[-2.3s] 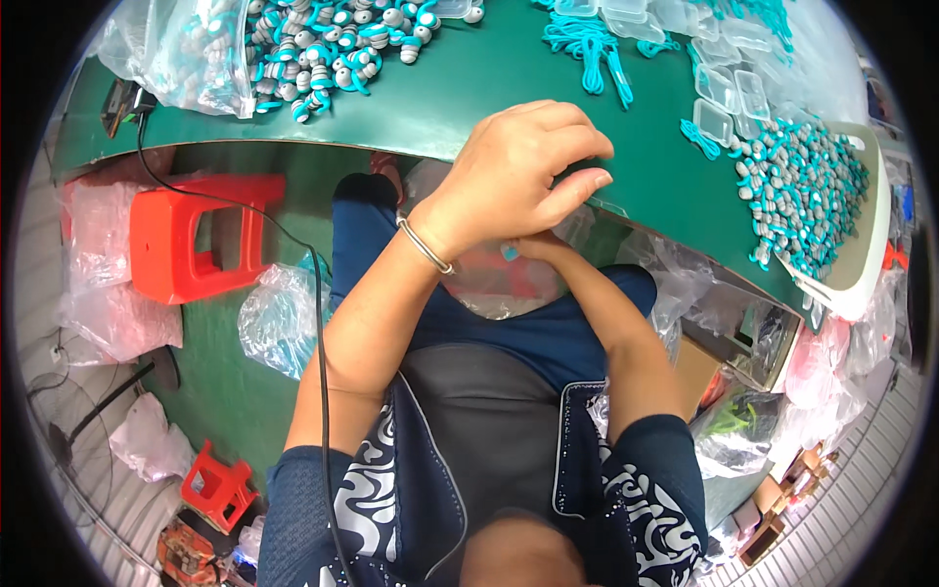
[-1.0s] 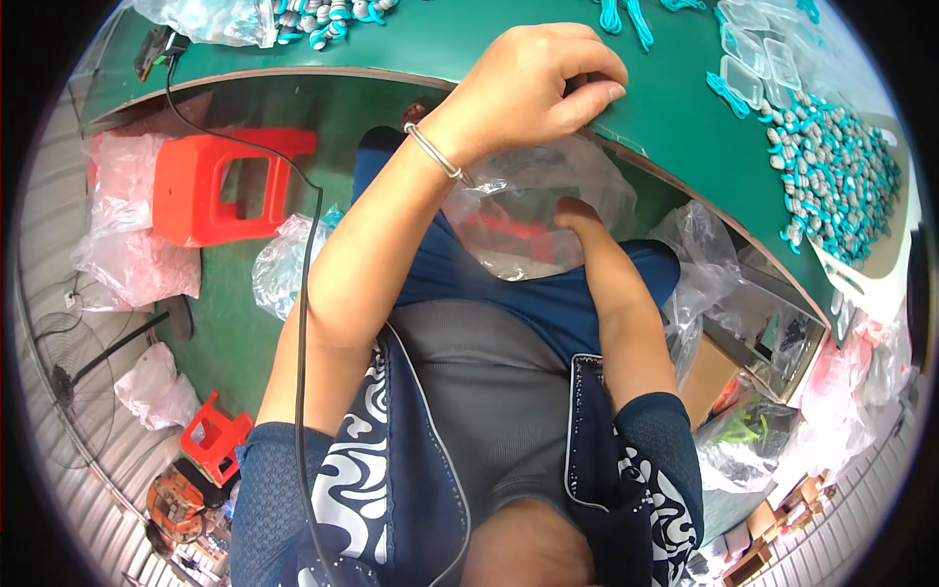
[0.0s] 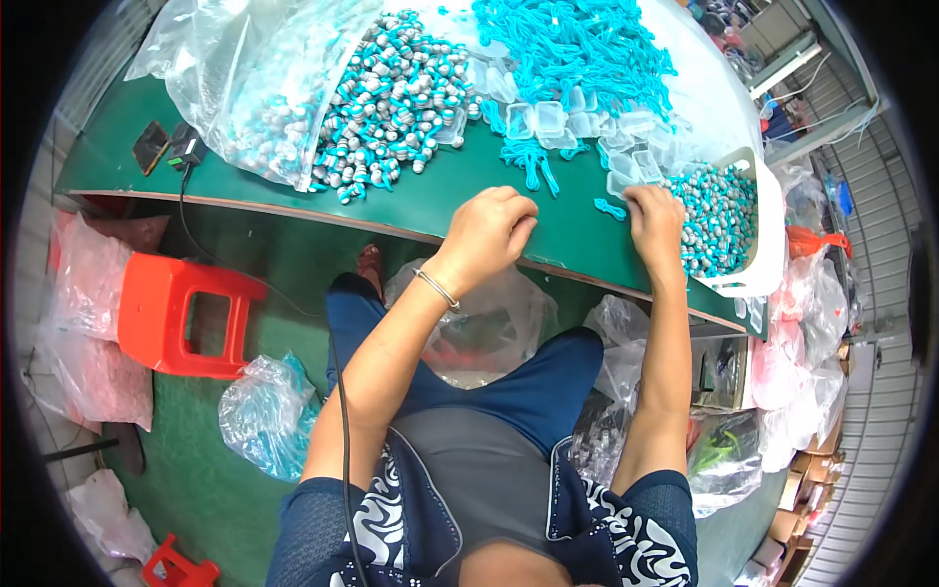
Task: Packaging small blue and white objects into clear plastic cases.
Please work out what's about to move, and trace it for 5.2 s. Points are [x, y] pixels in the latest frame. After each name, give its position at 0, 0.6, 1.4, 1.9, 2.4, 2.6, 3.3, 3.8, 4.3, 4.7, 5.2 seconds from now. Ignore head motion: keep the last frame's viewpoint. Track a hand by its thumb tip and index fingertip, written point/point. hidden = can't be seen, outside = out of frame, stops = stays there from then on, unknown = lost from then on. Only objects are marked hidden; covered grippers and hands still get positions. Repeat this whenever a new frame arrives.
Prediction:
clear plastic case: [624, 176] [558, 220] stops
coiled blue cord: [609, 208] [609, 208] [601, 208] [598, 215] [598, 215] [598, 215] [560, 226] stops
blue and grey earplug: hidden hidden hidden hidden [628, 208] [629, 225] hidden hidden hidden hidden [624, 229]
left hand: [526, 221]/[528, 214] [452, 144]/[456, 143] [496, 196]/[489, 192] [490, 199]/[491, 191] [493, 203]/[493, 196] [495, 205]/[495, 199] [497, 208]/[496, 201] [500, 209]/[496, 203] [532, 229]/[525, 181] [554, 248]/[550, 214] [526, 224]/[527, 186]
right hand: [630, 202]/[627, 196] [584, 238]/[586, 227] [607, 219]/[611, 207] [655, 211]/[655, 203] [631, 211]/[635, 202] [634, 231]/[632, 218] [577, 235]/[577, 225] [573, 239]/[576, 229] [568, 234]/[569, 223] [565, 226]/[568, 217] [634, 235]/[636, 221]

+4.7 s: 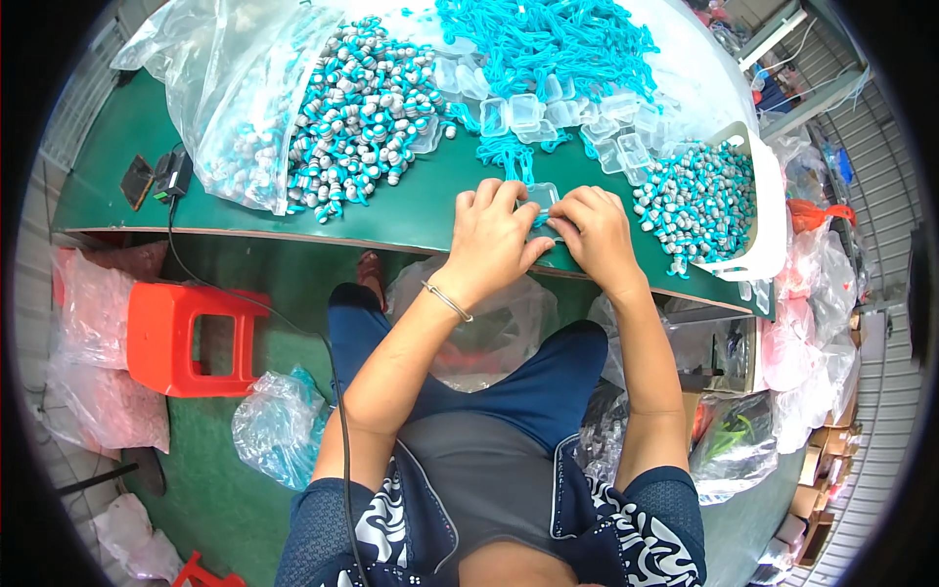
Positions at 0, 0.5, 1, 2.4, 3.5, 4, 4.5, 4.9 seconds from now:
clear plastic case: [541, 210] [539, 214] [539, 214] [541, 211] [540, 223] [526, 220] [529, 232] [521, 228]
coiled blue cord: [541, 220] [543, 225] [543, 225] [550, 223] [540, 221] [525, 216] [532, 232] [521, 228]
blue and grey earplug: hidden hidden [490, 202] [541, 232] hidden hidden hidden hidden
blue and grey earplug: hidden [616, 218] [611, 216] [558, 232] hidden hidden hidden hidden
left hand: [542, 245]/[535, 211] [510, 224]/[507, 185] [482, 209]/[482, 200] [537, 248]/[538, 224] [529, 238]/[529, 210] [516, 240]/[517, 197] [519, 240]/[512, 225] [511, 240]/[512, 210]
right hand: [553, 221]/[554, 212] [626, 224]/[628, 209] [610, 221]/[615, 207] [559, 205]/[553, 180] [554, 224]/[555, 202] [542, 240]/[540, 203] [531, 245]/[533, 223] [530, 241]/[530, 213]

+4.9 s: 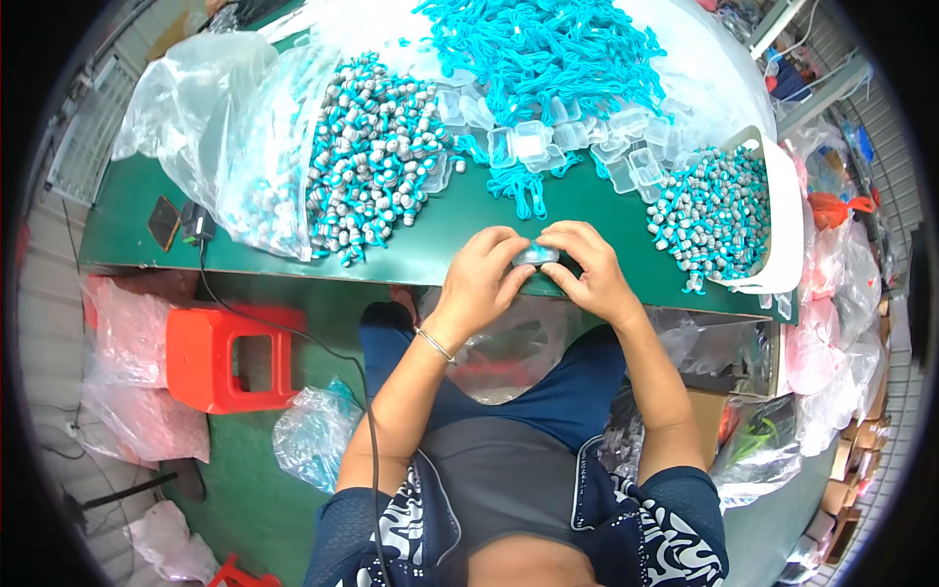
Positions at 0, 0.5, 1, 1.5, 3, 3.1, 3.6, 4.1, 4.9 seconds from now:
clear plastic case: [536, 255] [527, 257] [533, 258] [480, 247] [467, 262] stops
coiled blue cord: [536, 255] [527, 254] [533, 254] [479, 242] [457, 241] stops
left hand: [526, 268]/[525, 240] [479, 246]/[480, 232] [532, 275]/[527, 238] [470, 261]/[467, 231] [549, 275]/[553, 234] [549, 274]/[550, 236] [534, 235]/[526, 212] [456, 156]/[454, 160] [467, 157]/[458, 154]
right hand: [545, 268]/[543, 241] [599, 188]/[604, 146] [550, 202]/[542, 183] [625, 182]/[627, 163] [579, 258]/[581, 250] [576, 257]/[578, 250] [586, 255]/[587, 242] [615, 251]/[614, 245] [658, 238]/[656, 230]

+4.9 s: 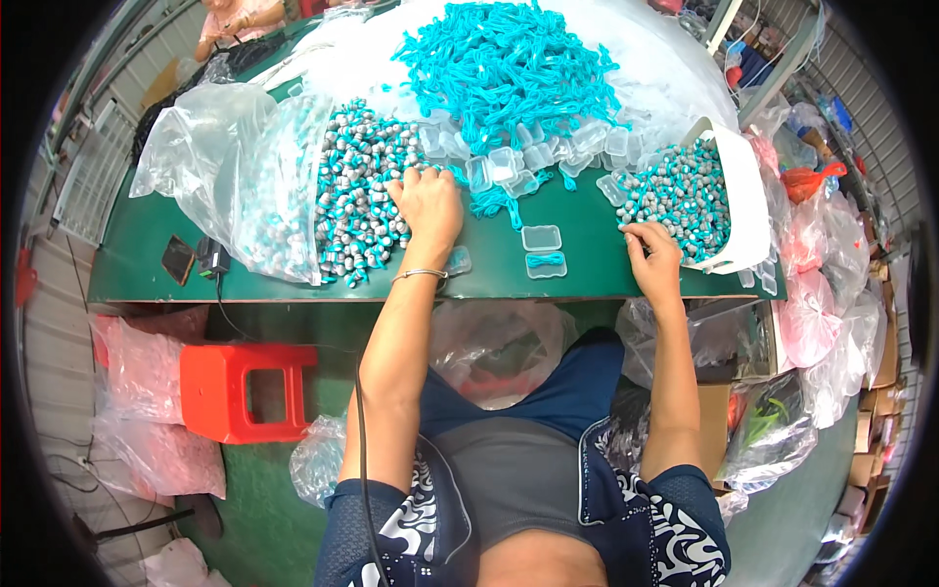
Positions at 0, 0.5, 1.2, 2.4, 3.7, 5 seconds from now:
clear plastic case: [543, 251] [543, 251] [543, 251] [543, 251] [542, 248] [545, 275]
blue and grey earplug: [624, 227] [625, 228] [621, 225] [584, 255] [559, 266] hidden
left hand: [452, 186]/[443, 184] [457, 189]/[460, 180] [499, 251]/[500, 240] [533, 273]/[530, 265] [538, 274]/[532, 253] [537, 283]/[529, 272]
right hand: [630, 236]/[628, 229] [632, 237]/[629, 230] [622, 235]/[624, 221] [586, 264]/[587, 251] [567, 239]/[561, 224] [548, 282]/[547, 267]

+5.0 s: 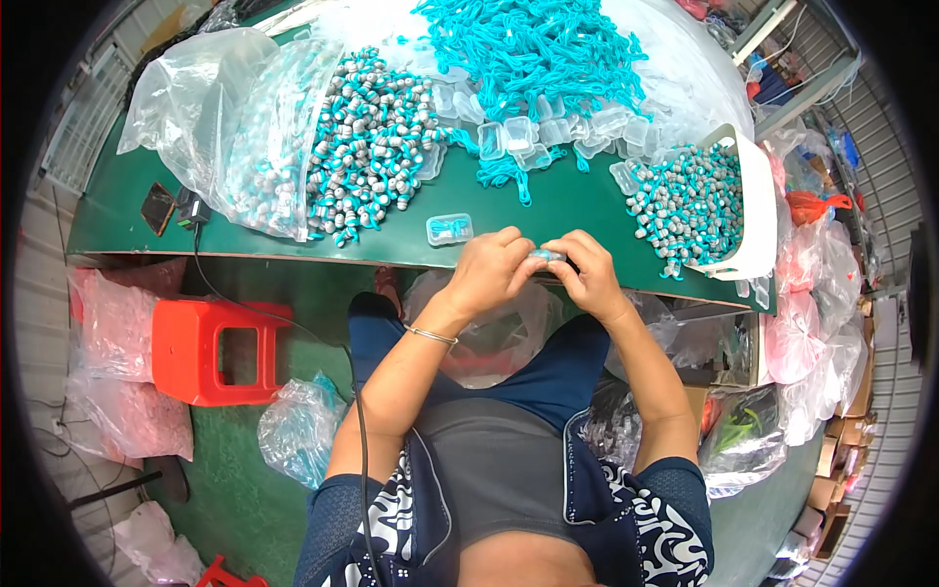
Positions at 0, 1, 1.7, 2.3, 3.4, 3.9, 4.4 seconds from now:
clear plastic case: [547, 255] [527, 239] [507, 236] [483, 232] hidden [463, 233] [463, 233]
clear plastic case: hidden hidden [551, 132] [522, 139] hidden [564, 219] [563, 218]
coiled blue cord: [547, 255] [525, 239] [506, 235] [483, 231] hidden hidden [466, 232]
coiled blue cord: [524, 188] [524, 188] [524, 188] [524, 188] hidden [575, 204] [566, 223]
left hand: [537, 263]/[530, 250] [519, 256]/[515, 229] [499, 254]/[497, 226] [484, 245]/[478, 215] [507, 212]/[506, 204] [535, 238]/[538, 207] [547, 248]/[548, 209]
right hand: [549, 263]/[549, 247] [532, 251]/[528, 226] [521, 243]/[514, 221] [527, 151]/[520, 136] [523, 192]/[530, 184] [589, 216]/[591, 209] [584, 226]/[584, 221]

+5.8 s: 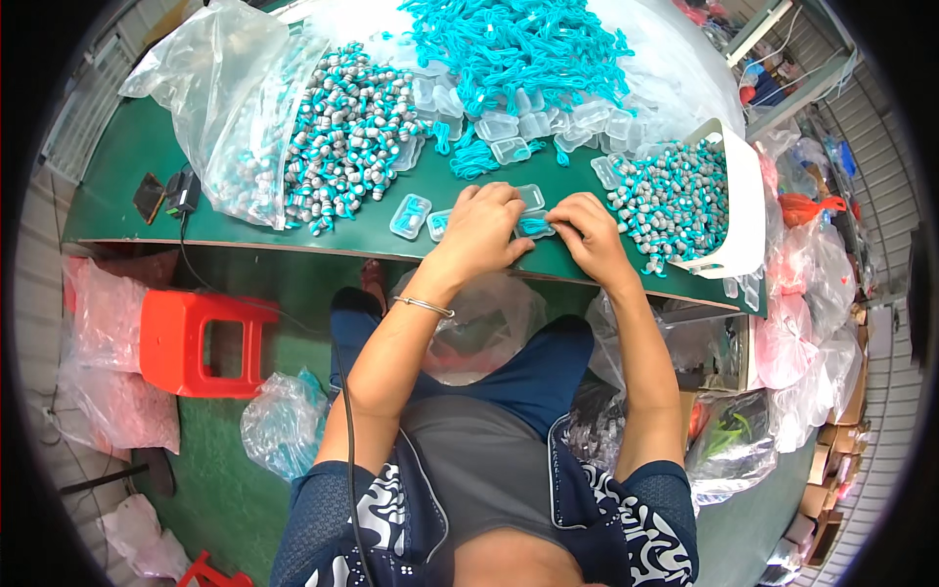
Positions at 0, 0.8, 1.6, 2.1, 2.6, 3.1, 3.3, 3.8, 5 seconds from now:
left hand: [522, 242]/[523, 207] [519, 248]/[522, 215] [503, 236]/[507, 216] [509, 226]/[511, 224] [508, 245]/[521, 222] [521, 246]/[518, 223] [521, 247]/[523, 224] [507, 255]/[512, 226] [386, 176]/[390, 174]
right hand: [555, 226]/[552, 218] [539, 233]/[540, 224] [543, 226]/[542, 211] [540, 229]/[539, 212] [540, 227]/[539, 211] [541, 227]/[540, 210] [541, 227]/[538, 211] [538, 236]/[538, 221] [578, 217]/[578, 212]

